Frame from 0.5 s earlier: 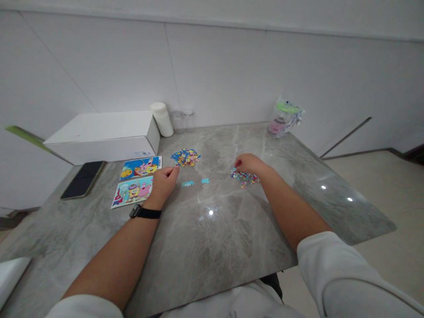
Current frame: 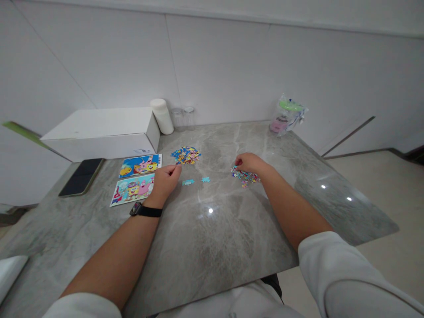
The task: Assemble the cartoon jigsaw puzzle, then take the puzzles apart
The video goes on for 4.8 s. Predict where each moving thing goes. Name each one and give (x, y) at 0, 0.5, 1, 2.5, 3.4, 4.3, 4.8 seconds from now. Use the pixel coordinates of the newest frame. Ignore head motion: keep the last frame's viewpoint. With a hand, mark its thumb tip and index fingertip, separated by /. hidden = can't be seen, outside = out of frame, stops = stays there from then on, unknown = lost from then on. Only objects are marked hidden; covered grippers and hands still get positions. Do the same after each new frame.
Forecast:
light blue puzzle piece: hidden hidden (237, 165) (199, 174) (198, 172) (195, 172) (196, 179)
left hand: (180, 166)/(172, 178) (184, 168)/(175, 180) (185, 168)/(176, 179) (196, 174)/(196, 176) (196, 173)/(194, 179) (191, 174)/(191, 178) (191, 181)/(190, 181)
right hand: (238, 169)/(236, 167) (239, 169)/(235, 167) (238, 168)/(237, 166) (199, 177)/(201, 171) (201, 172)/(201, 172) (197, 172)/(197, 174) (197, 178)/(197, 179)

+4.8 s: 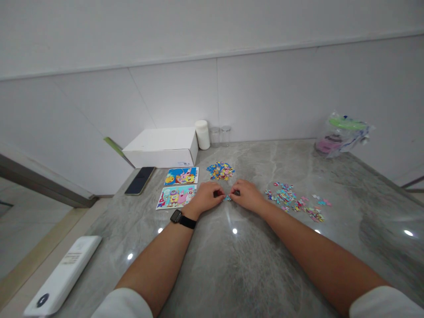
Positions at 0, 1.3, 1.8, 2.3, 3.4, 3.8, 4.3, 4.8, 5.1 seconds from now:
light blue puzzle piece: (229, 196) (235, 173) (235, 176) (232, 183) hidden hidden (316, 196) (317, 200) (317, 200)
left hand: (224, 197)/(223, 197) (220, 183)/(213, 193) (221, 183)/(214, 195) (222, 184)/(217, 196) (225, 186)/(217, 197) (226, 187)/(217, 198) stops
right hand: (230, 195)/(230, 196) (239, 174)/(236, 176) (238, 177)/(235, 178) (233, 183)/(231, 183) (310, 172)/(307, 172) (330, 177)/(328, 176) (324, 195)/(322, 194) (297, 187)/(293, 183) (299, 188)/(295, 185)

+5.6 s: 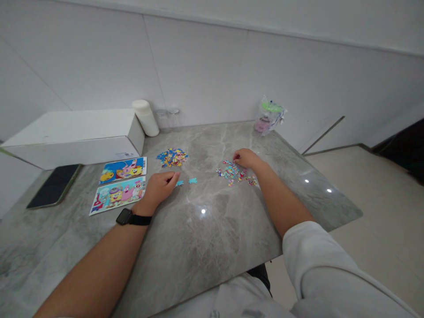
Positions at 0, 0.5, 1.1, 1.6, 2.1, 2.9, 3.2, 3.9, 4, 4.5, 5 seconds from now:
turquoise puzzle piece: hidden hidden hidden hidden hidden hidden hidden hidden (227, 161) (186, 164) (183, 171)
left hand: (179, 175)/(169, 186) (179, 175)/(169, 186) (179, 175)/(169, 186) (179, 175)/(170, 186) (180, 175)/(170, 186) (179, 174)/(170, 186) (180, 174)/(170, 186) (179, 174)/(171, 186) (180, 174)/(171, 186) (177, 170)/(178, 173) (180, 173)/(180, 176)
right hand: (235, 162)/(234, 161) (232, 161)/(232, 160) (232, 162)/(232, 161) (234, 170)/(231, 167) (238, 169)/(234, 168) (234, 163)/(233, 161) (235, 164)/(233, 162) (233, 166)/(233, 164) (229, 163)/(228, 161) (186, 165)/(189, 162) (187, 172)/(187, 170)

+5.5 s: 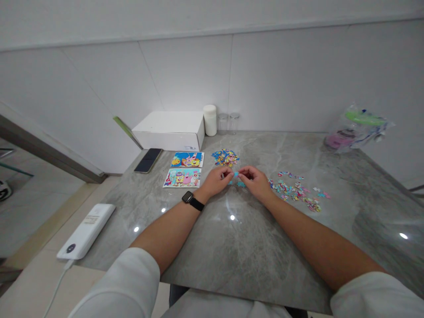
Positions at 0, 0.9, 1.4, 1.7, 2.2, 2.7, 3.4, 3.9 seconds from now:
turquoise puzzle piece: (237, 174) (237, 177) (252, 179) (247, 183) stops
left hand: (234, 174)/(231, 179) (235, 176)/(233, 180) (238, 183)/(240, 184) (240, 189)/(244, 189) (240, 190)/(245, 190) (240, 191)/(244, 189) (232, 179)/(240, 177) (229, 175)/(237, 173)
right hand: (238, 175)/(238, 174) (237, 177)/(236, 177) (252, 179)/(253, 178) (248, 185)/(248, 184) (248, 183)/(247, 183) (250, 182)/(248, 181) (253, 178)/(250, 175) (293, 143)/(297, 155)

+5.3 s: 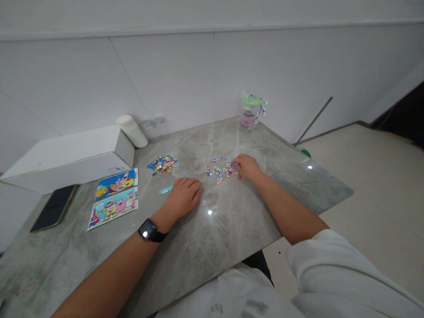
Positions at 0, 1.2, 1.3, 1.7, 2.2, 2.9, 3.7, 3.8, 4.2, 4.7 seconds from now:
pink and blue puzzle piece: hidden hidden hidden hidden (231, 163) (229, 163) (220, 164) (215, 161) (189, 168) (191, 180)
left hand: (199, 191)/(203, 187) (216, 184)/(216, 174) (215, 184)/(216, 174) (215, 184)/(217, 172) (215, 183)/(213, 170) (214, 181)/(212, 170) (216, 182)/(216, 182) (221, 185)/(221, 188) (210, 208)/(210, 205) (201, 207)/(200, 192)
right hand: (237, 166)/(231, 164) (234, 167)/(230, 165) (234, 167)/(230, 166) (235, 170)/(234, 168) (233, 165)/(229, 164) (231, 165)/(229, 163) (219, 163)/(222, 162) (215, 162)/(218, 161) (192, 167)/(192, 167) (193, 180)/(191, 180)

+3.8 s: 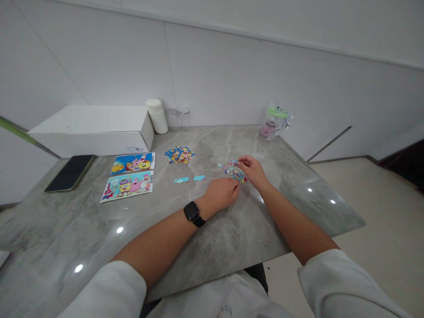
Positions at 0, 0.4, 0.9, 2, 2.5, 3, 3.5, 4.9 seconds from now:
pink and blue puzzle piece: (236, 163) (210, 163) (207, 176) stops
left hand: (239, 187)/(237, 190) (226, 207)/(224, 205) (215, 204)/(215, 189) (214, 204)/(211, 185) (215, 204)/(211, 185) (215, 205)/(211, 185) (219, 210)/(223, 198) (220, 215)/(221, 216)
right hand: (236, 164)/(237, 163) (212, 163)/(211, 164) (208, 176)/(206, 176) (206, 178)/(206, 177) (207, 178)/(207, 178) (207, 178)/(207, 178) (217, 166)/(215, 166) (232, 171)/(232, 169)

